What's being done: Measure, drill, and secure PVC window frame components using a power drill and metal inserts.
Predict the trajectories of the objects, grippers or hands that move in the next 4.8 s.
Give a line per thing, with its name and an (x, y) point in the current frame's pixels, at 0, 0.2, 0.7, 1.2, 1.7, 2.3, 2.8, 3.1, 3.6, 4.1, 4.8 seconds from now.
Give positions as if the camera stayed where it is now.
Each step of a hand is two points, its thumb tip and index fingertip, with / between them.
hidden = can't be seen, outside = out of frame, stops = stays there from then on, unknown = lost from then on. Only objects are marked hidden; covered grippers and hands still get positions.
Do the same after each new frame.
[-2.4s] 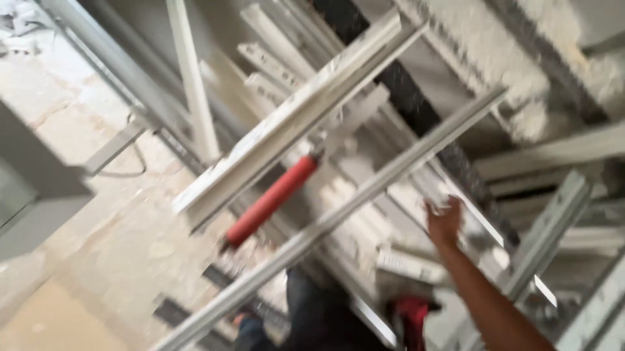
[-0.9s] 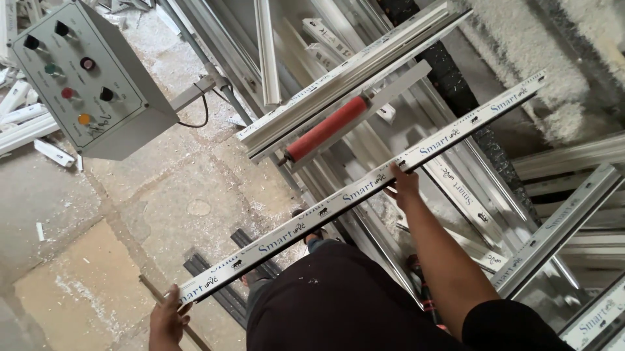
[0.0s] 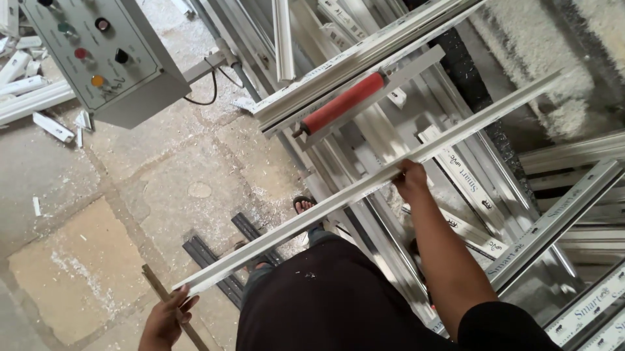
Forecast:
long white PVC profile: (376, 181) (381, 180) (380, 179) (375, 184) (355, 197) (351, 194) (356, 204) (357, 204) (352, 198) (361, 179) (309, 255)
wooden strip: (176, 310) (181, 313) (182, 310) (176, 294) (161, 273) (163, 262) (230, 263) (234, 262) (226, 250) (247, 328) (177, 330)
left hand: (184, 288)/(188, 288) (188, 292)/(191, 290) (188, 286)/(192, 287) (188, 278)/(193, 281) (175, 282)/(176, 274) (182, 252)/(178, 256) (241, 260)/(243, 262) (244, 257)/(245, 258) (245, 245)/(243, 247) (250, 270)/(268, 259) (276, 269)/(292, 251)
right hand: (401, 162)/(400, 161) (401, 167)/(397, 163) (393, 171)/(393, 170) (340, 196)/(338, 201) (321, 199)/(319, 198) (286, 207)/(288, 211) (288, 213)/(285, 217) (271, 239)/(272, 236) (214, 263)/(213, 265) (230, 344)/(237, 336) outside/(158, 346)

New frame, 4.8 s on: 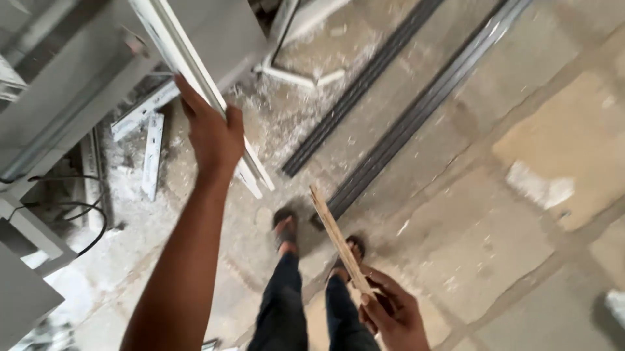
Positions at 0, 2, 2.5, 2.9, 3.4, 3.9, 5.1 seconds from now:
long white PVC profile: (168, 39) outside (211, 14) (216, 13) (219, 8) (253, 43) outside
wooden strip: (342, 246) hidden hidden hidden (371, 209) (368, 184) (315, 260)
left hand: (230, 105)/(167, 74) outside outside outside outside outside (317, 86)/(268, 100)

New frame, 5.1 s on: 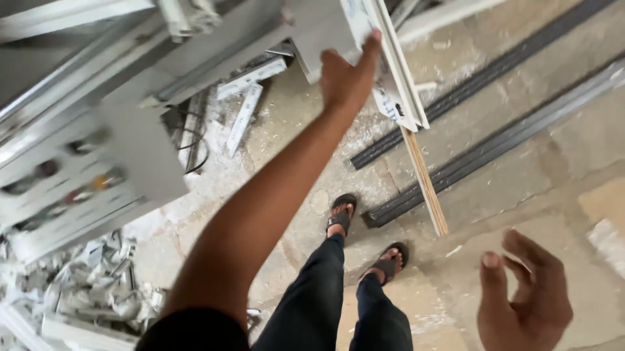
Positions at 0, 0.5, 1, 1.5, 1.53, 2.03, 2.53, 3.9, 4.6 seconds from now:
left hand: (379, 36)/(336, 54) (417, 85)/(372, 51) (593, 148)/(602, 90) (624, 168)/outside (620, 168)/outside (534, 173)/(559, 155) (420, 143)/(409, 136) (403, 31)/(364, 5) outside
right hand: (492, 255)/(521, 240) outside unknown

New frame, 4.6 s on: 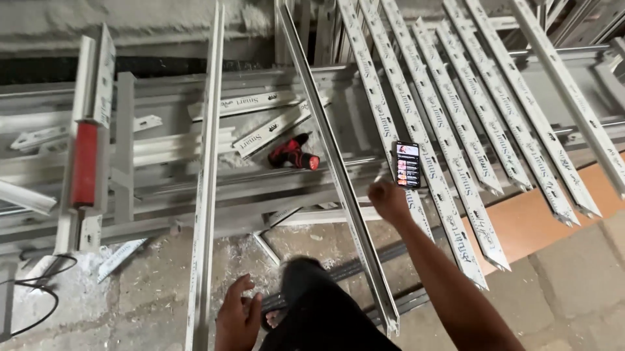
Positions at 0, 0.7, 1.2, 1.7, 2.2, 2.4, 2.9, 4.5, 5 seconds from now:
long white PVC profile: (209, 156) (209, 156) (209, 156) (216, 178) (208, 190) stops
red and black cordless drill: (292, 155) (292, 155) (292, 155) (291, 188) (292, 193) (291, 192) (297, 180) hidden hidden
left hand: (258, 298)/(246, 279) (236, 258)/(229, 252) (227, 194)/(230, 197) (178, 263)/(191, 263) outside outside outside unknown
right hand: (370, 192)/(371, 191) (361, 159)/(361, 159) (311, 157)/(312, 160) (277, 203)/(288, 174) (289, 202)/(292, 168) (288, 202)/(291, 167) (289, 191)/(294, 159) (323, 298)/(329, 299) (323, 290)/(326, 293)

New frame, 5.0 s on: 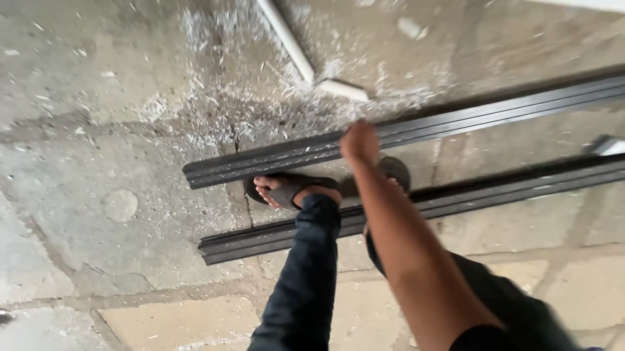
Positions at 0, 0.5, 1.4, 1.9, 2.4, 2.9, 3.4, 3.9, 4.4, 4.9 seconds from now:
right hand: (351, 125)/(356, 129) outside unknown

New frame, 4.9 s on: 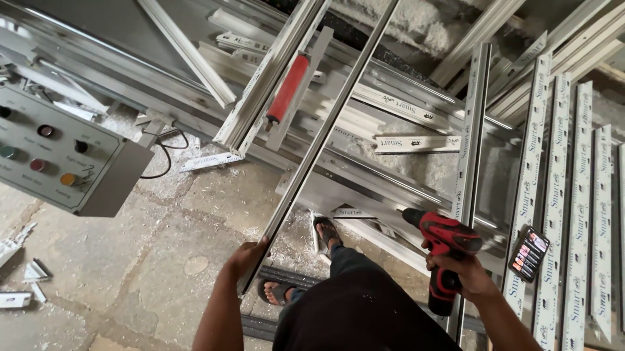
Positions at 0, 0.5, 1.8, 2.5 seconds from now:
long white PVC profile: (322, 137) (319, 133) (359, 69) (359, 69)
red and black cordless drill: (444, 246) (440, 229) (394, 135) (398, 138)
left hand: (267, 238)/(265, 252) (276, 212)/(278, 230) (324, 173)/(327, 164) (330, 178)/(337, 170)
right hand: (435, 259)/(429, 242) (426, 240)/(424, 227) (413, 149)/(397, 145) (416, 145)/(400, 136)

